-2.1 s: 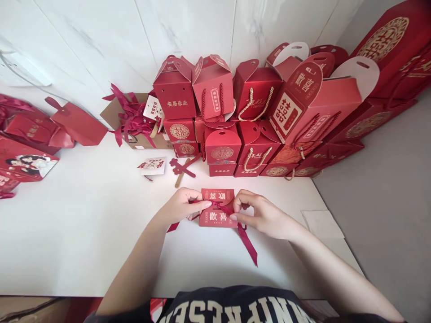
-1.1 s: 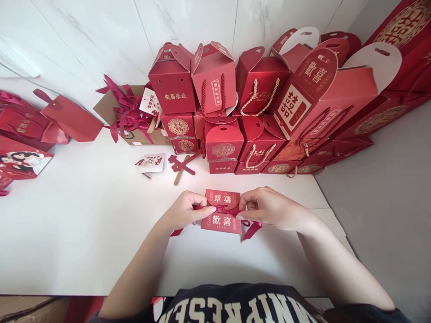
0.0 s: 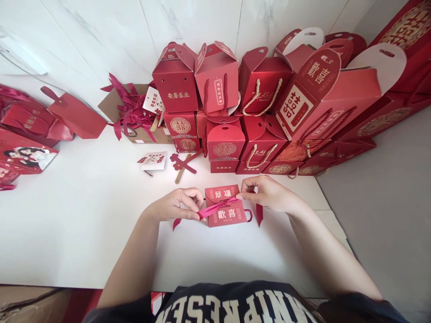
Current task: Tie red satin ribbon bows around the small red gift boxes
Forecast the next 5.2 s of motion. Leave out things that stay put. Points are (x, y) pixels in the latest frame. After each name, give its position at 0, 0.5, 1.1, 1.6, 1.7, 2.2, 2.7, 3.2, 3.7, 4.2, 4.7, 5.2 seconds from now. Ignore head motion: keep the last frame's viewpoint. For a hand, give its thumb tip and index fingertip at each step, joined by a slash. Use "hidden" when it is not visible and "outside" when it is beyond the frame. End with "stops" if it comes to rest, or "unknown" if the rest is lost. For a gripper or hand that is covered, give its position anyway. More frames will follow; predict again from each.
left hand: (200, 219)/(202, 222) (211, 205)/(211, 209) (221, 196)/(222, 203) (224, 206)/(220, 204) (224, 208)/(219, 206) (224, 207)/(222, 203) (223, 204)/(217, 202) (221, 197)/(210, 198) (219, 195)/(210, 197) (222, 207)/(210, 200) (219, 203)/(220, 200) (215, 201)/(219, 203)
right hand: (238, 195)/(247, 200) (237, 195)/(248, 199) (235, 196)/(245, 201) (231, 202)/(222, 202) (227, 201)/(219, 203) (225, 202)/(215, 201) (226, 194)/(226, 197) (227, 192)/(229, 197) (223, 200)/(223, 200) (229, 202)/(222, 206) (225, 201)/(225, 198) (224, 201)/(227, 200)

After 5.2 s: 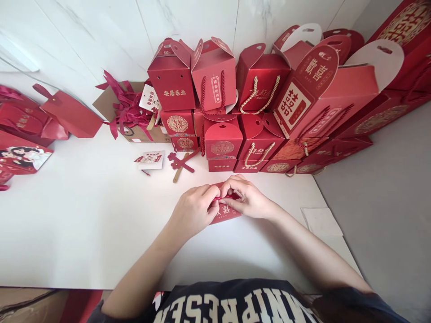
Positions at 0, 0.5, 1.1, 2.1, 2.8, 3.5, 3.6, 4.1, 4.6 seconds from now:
small red gift box: (224, 206) (222, 206) (221, 205) (219, 203) (220, 204) (218, 201) stops
left hand: (213, 200)/(217, 203) (213, 201)/(214, 206) (211, 199)/(207, 206) (199, 206)/(201, 201) (211, 206)/(213, 203) (213, 200)/(213, 201) (211, 199)/(211, 201) (196, 208)/(208, 206) (200, 206)/(204, 208)
right hand: (222, 200)/(225, 199) (221, 202)/(218, 200) (222, 200)/(221, 201) (234, 187)/(233, 189) (236, 196)/(229, 198) (236, 224)/(240, 232) (242, 230)/(248, 235) (234, 186)/(232, 188) (228, 200)/(231, 197)

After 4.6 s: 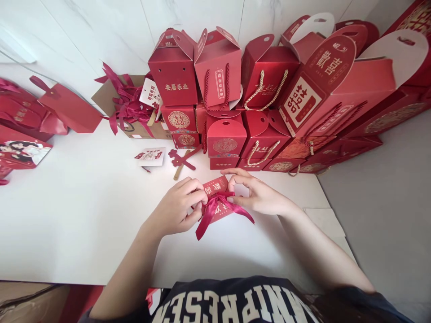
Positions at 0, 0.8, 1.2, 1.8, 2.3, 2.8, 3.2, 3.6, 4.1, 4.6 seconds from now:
red satin ribbon: (218, 198) (219, 202) (218, 203) (216, 202) (213, 199) (212, 198) (216, 196) (210, 194) stops
left hand: (201, 204)/(205, 206) (213, 206)/(203, 207) (212, 206)/(206, 210) (213, 207)/(207, 203) (212, 207)/(204, 200) (206, 190)/(198, 205) (208, 190)/(197, 205) (203, 183)/(196, 198) (212, 199)/(202, 197) (205, 189)/(198, 199)
right hand: (230, 199)/(233, 196) (227, 205)/(224, 199) (226, 214)/(227, 208) (224, 199)/(227, 207) (226, 198)/(225, 202) (222, 203)/(223, 206) (227, 190)/(234, 206) (230, 202)/(236, 212) (228, 202)/(234, 210) (233, 199)/(238, 214)

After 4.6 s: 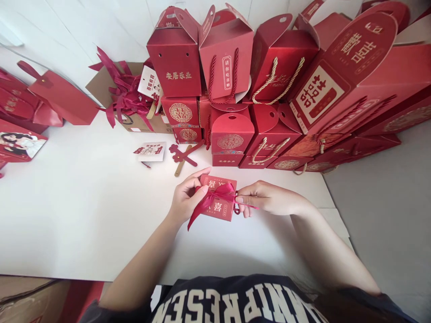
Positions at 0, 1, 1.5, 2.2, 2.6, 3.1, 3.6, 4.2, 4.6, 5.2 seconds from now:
left hand: (207, 186)/(200, 197) (208, 190)/(204, 203) (217, 207)/(215, 197) (205, 189)/(201, 200) (207, 196)/(194, 207) (205, 193)/(192, 206) (205, 193)/(194, 205) (209, 196)/(191, 206) (209, 194)/(190, 202) (202, 194)/(198, 185)
right hand: (237, 199)/(242, 214) (234, 191)/(231, 189) (231, 196)/(235, 207) (234, 192)/(236, 202) (231, 196)/(241, 207) (236, 195)/(246, 205) (236, 187)/(242, 200) (239, 205)/(247, 208) (243, 208)/(250, 222) (255, 218)/(253, 214)

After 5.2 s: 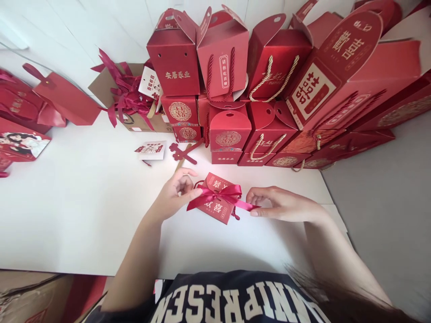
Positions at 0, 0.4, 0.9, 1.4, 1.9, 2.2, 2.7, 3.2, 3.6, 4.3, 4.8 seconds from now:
left hand: (200, 190)/(197, 182) (198, 204)/(194, 221) (215, 226)/(210, 244) (187, 193)/(187, 202) (216, 195)/(208, 196) (211, 196)/(205, 194) (210, 192)/(198, 201) (195, 208)/(187, 226) (197, 198)/(198, 211) (196, 200)/(194, 214) (196, 182)/(194, 177)
right hand: (253, 213)/(251, 210) (223, 196)/(219, 193) (219, 195)/(222, 196) (239, 194)/(231, 186) (238, 182)/(239, 180) (236, 176)/(228, 175) (228, 187)/(223, 192) (227, 186)/(224, 195) (227, 191)/(224, 200) (225, 183)/(235, 195) (229, 178)/(232, 188)

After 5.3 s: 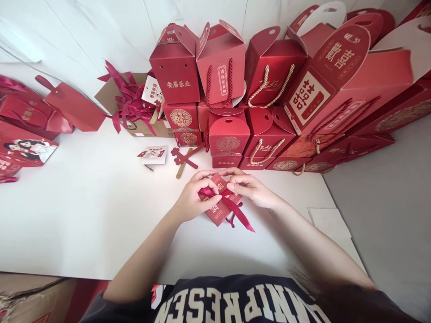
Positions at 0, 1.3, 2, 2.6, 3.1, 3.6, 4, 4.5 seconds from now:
small red gift box: (220, 199) (218, 199) (214, 196) (212, 193) (212, 194) (214, 194) stops
red satin ribbon: (222, 196) (217, 196) (212, 192) (210, 191) (209, 191) (209, 194) (211, 194) (215, 194)
left hand: (219, 196)/(217, 196) (206, 187)/(206, 185) (205, 195)/(201, 195) (202, 189)/(191, 195) (202, 186)/(190, 194) (205, 190)/(195, 200) stops
right hand: (228, 185)/(231, 197) (237, 170)/(233, 181) (239, 203)/(241, 209) (231, 195)/(236, 207) (239, 201)/(245, 209) (218, 193)/(213, 193) (219, 194)/(217, 194) (234, 188)/(237, 182)

